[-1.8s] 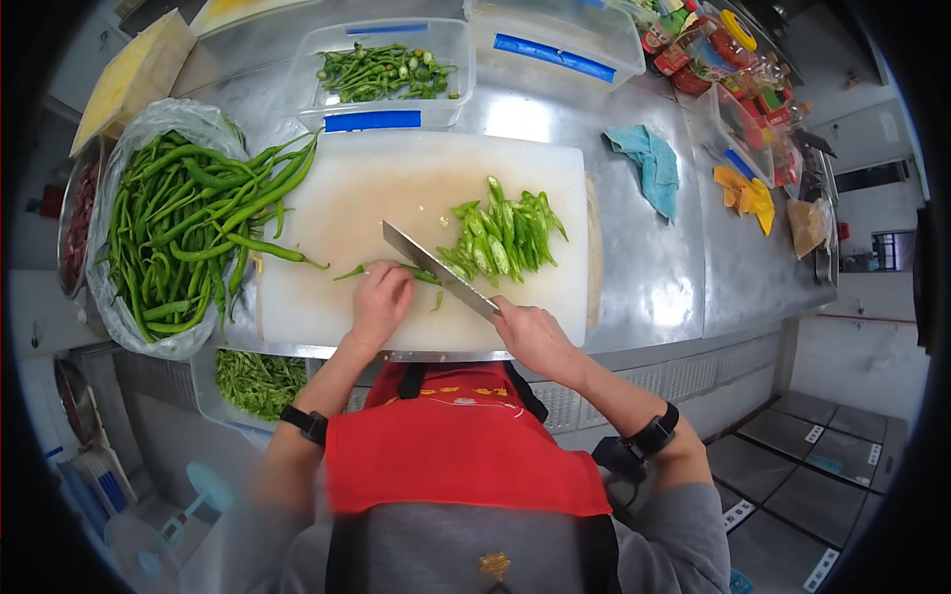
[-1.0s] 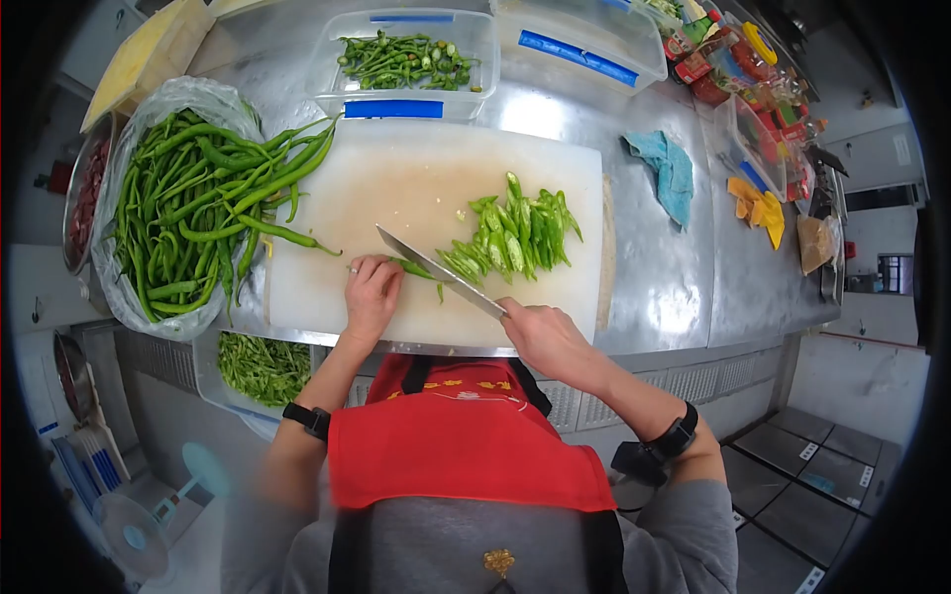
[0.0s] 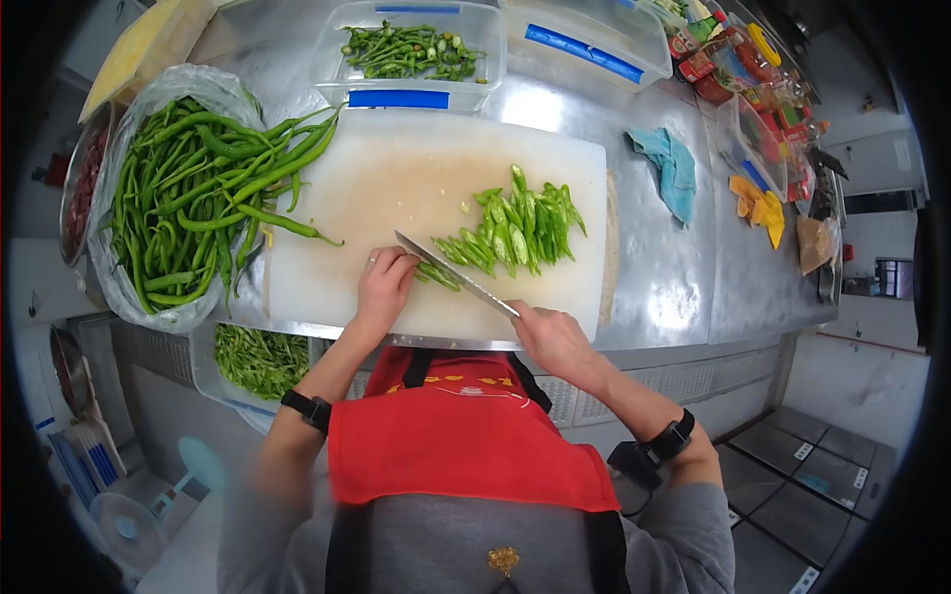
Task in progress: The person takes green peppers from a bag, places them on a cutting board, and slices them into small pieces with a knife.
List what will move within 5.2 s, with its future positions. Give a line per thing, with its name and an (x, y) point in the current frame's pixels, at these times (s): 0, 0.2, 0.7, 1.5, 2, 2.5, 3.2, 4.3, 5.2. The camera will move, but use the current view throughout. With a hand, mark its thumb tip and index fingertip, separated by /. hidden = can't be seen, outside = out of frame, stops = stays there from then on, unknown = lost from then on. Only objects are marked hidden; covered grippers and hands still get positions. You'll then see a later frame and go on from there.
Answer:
steel cleaver: (456, 275) (460, 274) (454, 291) (442, 283) (418, 306) (504, 225) (506, 225) (488, 265) (463, 257)
green pepper: (422, 269) (423, 274) (416, 276) (407, 274) (290, 189) hidden hidden hidden hidden
green pepper: hidden hidden hidden hidden hidden hidden (145, 140) (441, 252) (430, 252)
left hand: (411, 271)/(414, 262) (410, 274)/(411, 268) (407, 283)/(408, 279) (403, 284)/(403, 281) (296, 196)/(292, 192) (302, 124)/(297, 117) (134, 116)/(147, 101) (423, 253)/(423, 249) (417, 255)/(419, 251)
right hand: (517, 325)/(510, 307) (522, 328)/(515, 308) (515, 339)/(510, 324) (496, 332)/(497, 322) (482, 339)/(480, 329) (542, 284)/(544, 272) (546, 284)/(547, 270) (541, 326)/(537, 308) (517, 313)/(515, 300)

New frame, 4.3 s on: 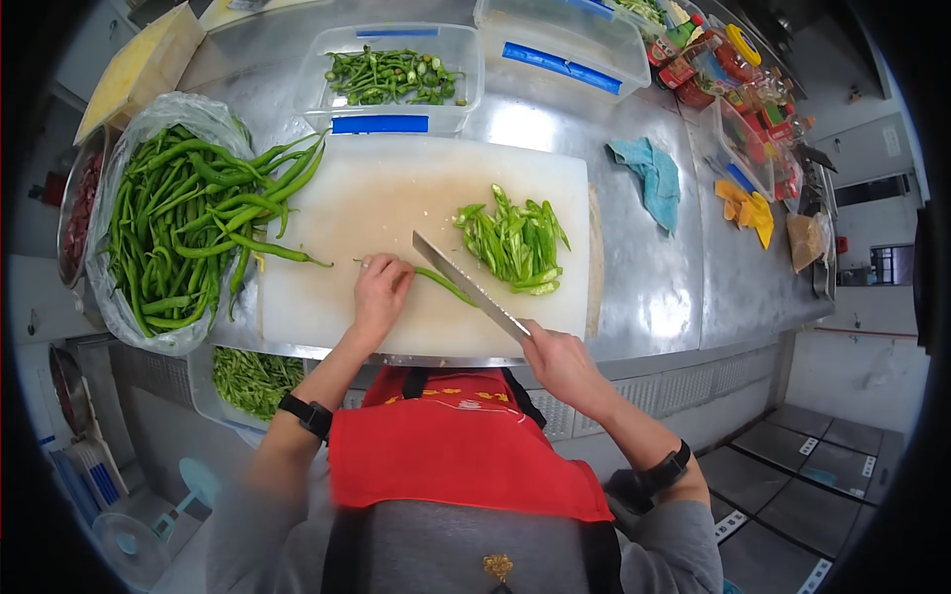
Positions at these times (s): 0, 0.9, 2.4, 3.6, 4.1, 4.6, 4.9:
steel cleaver: (470, 285) (446, 278) (465, 252) (477, 252) stops
green pepper: (425, 273) (415, 274) (306, 112) hidden hidden hidden hidden
handful of green peppers: hidden hidden hidden (259, 217) (270, 201) (164, 118) (177, 137)
left hand: (409, 275)/(408, 271) (403, 277)/(404, 273) (296, 125)/(287, 107) (422, 290)/(440, 280) (269, 215)/(277, 186) (170, 128)/(158, 120) (233, 152)/(213, 125)
right hand: (524, 342)/(520, 324) (500, 330)/(498, 317) (508, 306)/(508, 292) (514, 308)/(516, 294) stops

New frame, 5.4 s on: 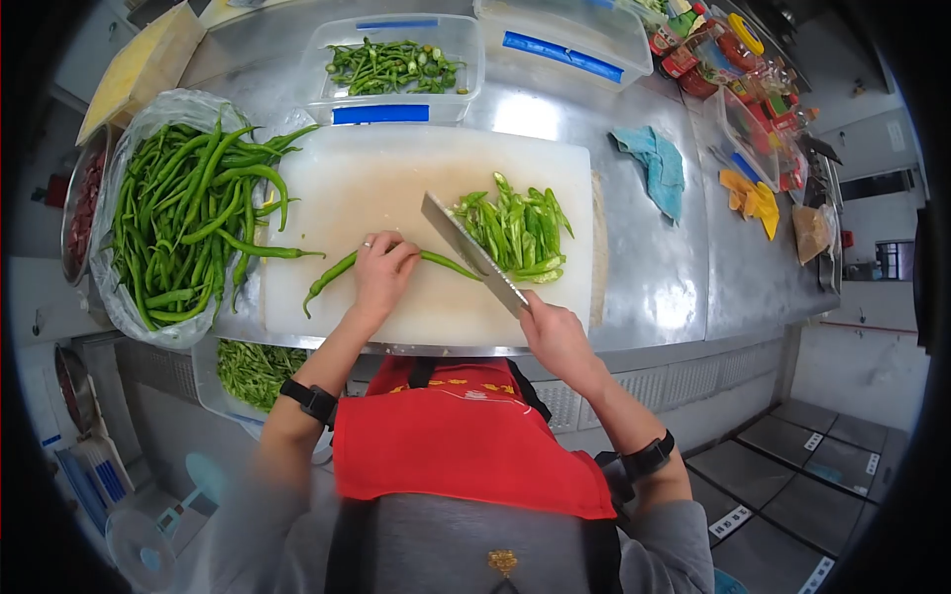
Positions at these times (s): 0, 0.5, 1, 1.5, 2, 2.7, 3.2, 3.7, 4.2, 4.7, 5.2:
steel cleaver: (475, 255) (469, 271) (457, 267) (459, 269) (436, 256) (442, 258) (435, 258) (450, 255) (451, 273) (436, 264) (430, 262)
long curved green pepper: (386, 252) (390, 258) (387, 259) (384, 259) (370, 258) (381, 262) (377, 264) (376, 264) (398, 266) stops
left hand: (415, 259)/(413, 251) (416, 268)/(415, 261) (413, 268)/(413, 263) (409, 268)/(408, 264) (405, 267)/(406, 262) (403, 265)/(402, 259) (400, 267)/(399, 263) (369, 271)/(371, 263) (402, 271)/(404, 267) (401, 276)/(403, 272) (386, 275)/(387, 267)
right hand: (523, 314)/(521, 298) (522, 324)/(518, 306) (513, 319)/(508, 304) (513, 321)/(509, 308) (489, 308)/(488, 294) (497, 310)/(495, 298) (490, 311)/(489, 299) (498, 307)/(497, 295) (509, 325)/(503, 308) (492, 311)/(492, 300) (482, 310)/(483, 298)

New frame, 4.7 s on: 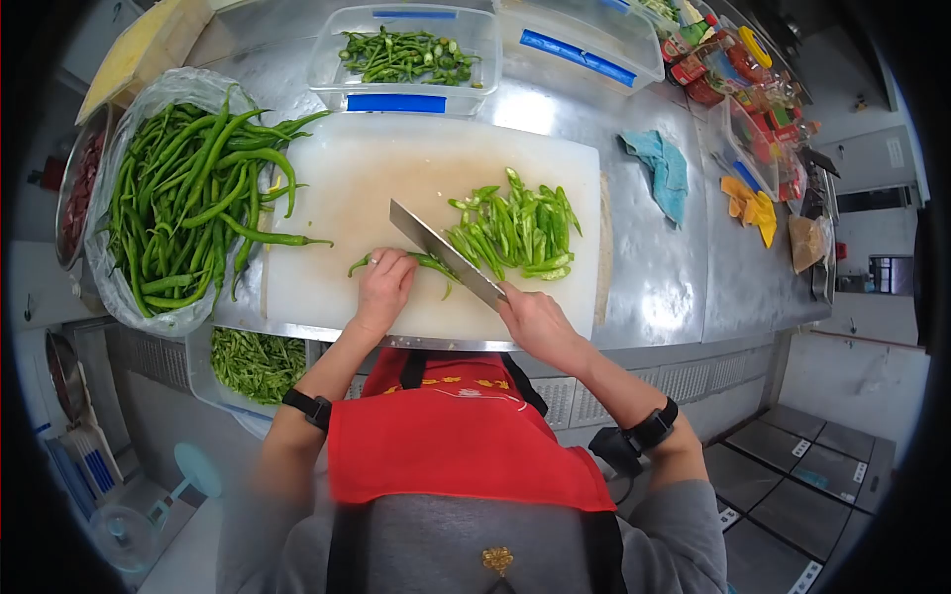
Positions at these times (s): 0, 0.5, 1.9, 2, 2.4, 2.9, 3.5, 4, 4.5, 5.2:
steel cleaver: (449, 257) (443, 254) (427, 263) (431, 268) (428, 270) (424, 271) (482, 240) stops
long green pepper: hidden hidden hidden hidden hidden hidden hidden (177, 130) (405, 235) (389, 254)
left hand: (411, 268)/(415, 263) (397, 266)/(399, 258) (394, 283)/(396, 278) (394, 282)/(396, 277) (393, 281)/(395, 277) (394, 280)/(395, 275) (257, 122)/(252, 103) (189, 174)/(196, 164) (391, 270)/(399, 253) (414, 258)/(425, 249)
right hand: (504, 305)/(504, 294) (494, 304)/(495, 292) (492, 307)/(487, 293) (498, 312)/(493, 298) (493, 316)/(489, 302) (486, 318)/(483, 306) (525, 294)/(526, 278) stops

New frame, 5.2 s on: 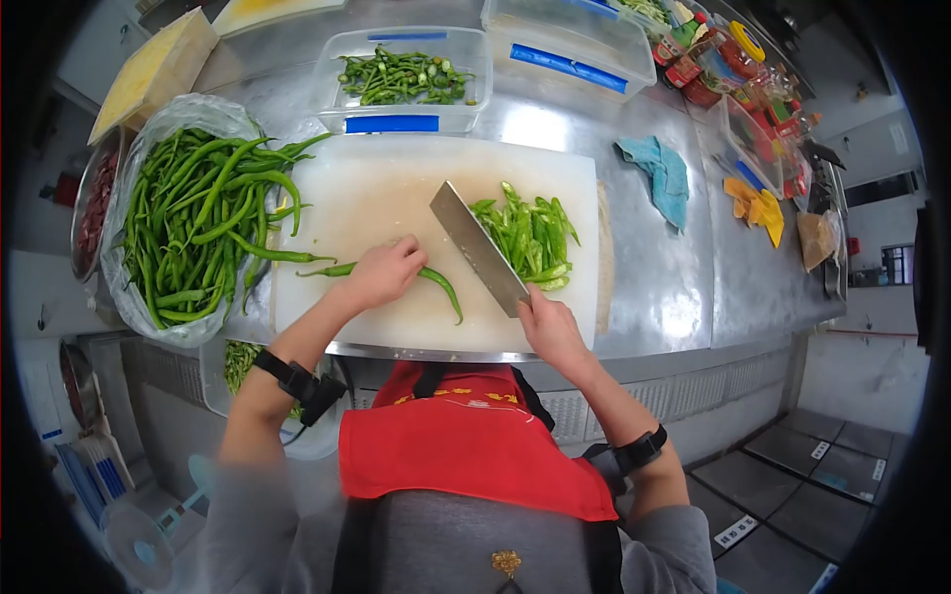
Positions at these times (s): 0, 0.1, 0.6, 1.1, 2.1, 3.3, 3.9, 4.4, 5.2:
steel cleaver: (480, 251) (480, 251) (464, 282) (455, 285) (440, 286) (458, 278) (446, 277) stops
long green pepper: (389, 269) (390, 269) (390, 289) (390, 293) (378, 299) (399, 278) (388, 281) (401, 278) (401, 287)
left hand: (413, 272)/(423, 263) (414, 272)/(423, 260) (420, 284)/(424, 278) (417, 293)/(418, 288) (414, 302)/(414, 298) (421, 288)/(422, 283) (406, 287)/(408, 279) (407, 287)/(409, 280) (391, 293)/(392, 282)
right hand: (520, 305)/(524, 288) (520, 307)/(524, 290) (518, 337)/(513, 319) (514, 335)/(508, 317) (497, 334)/(495, 323) (513, 327)/(510, 312) (497, 326)/(497, 313) (504, 333)/(499, 317) (495, 326)/(493, 311)

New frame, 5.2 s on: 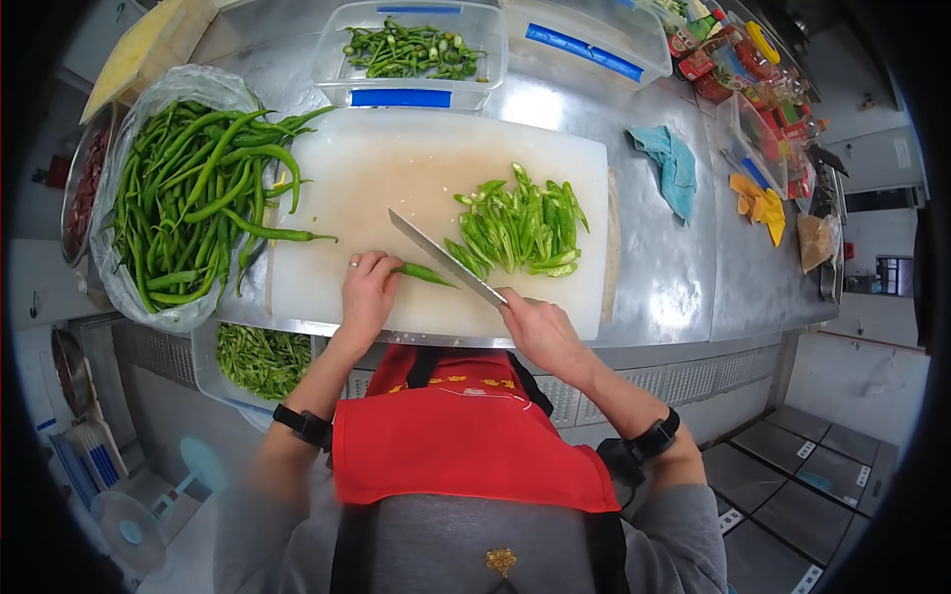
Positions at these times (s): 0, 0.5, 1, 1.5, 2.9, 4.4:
steel cleaver: (449, 260) (435, 276) (426, 266) (447, 255) (423, 272) (485, 235)
left hand: (395, 275)/(397, 264) (395, 281)/(395, 275) (391, 295)/(394, 290) (399, 285)/(401, 278) (401, 288)/(403, 283) (392, 256)/(396, 242)
right hand: (504, 312)/(503, 297) (500, 325)/(496, 309) (486, 314)/(485, 301) (500, 307)/(498, 292) (485, 321)/(486, 309) (530, 292)/(531, 276)

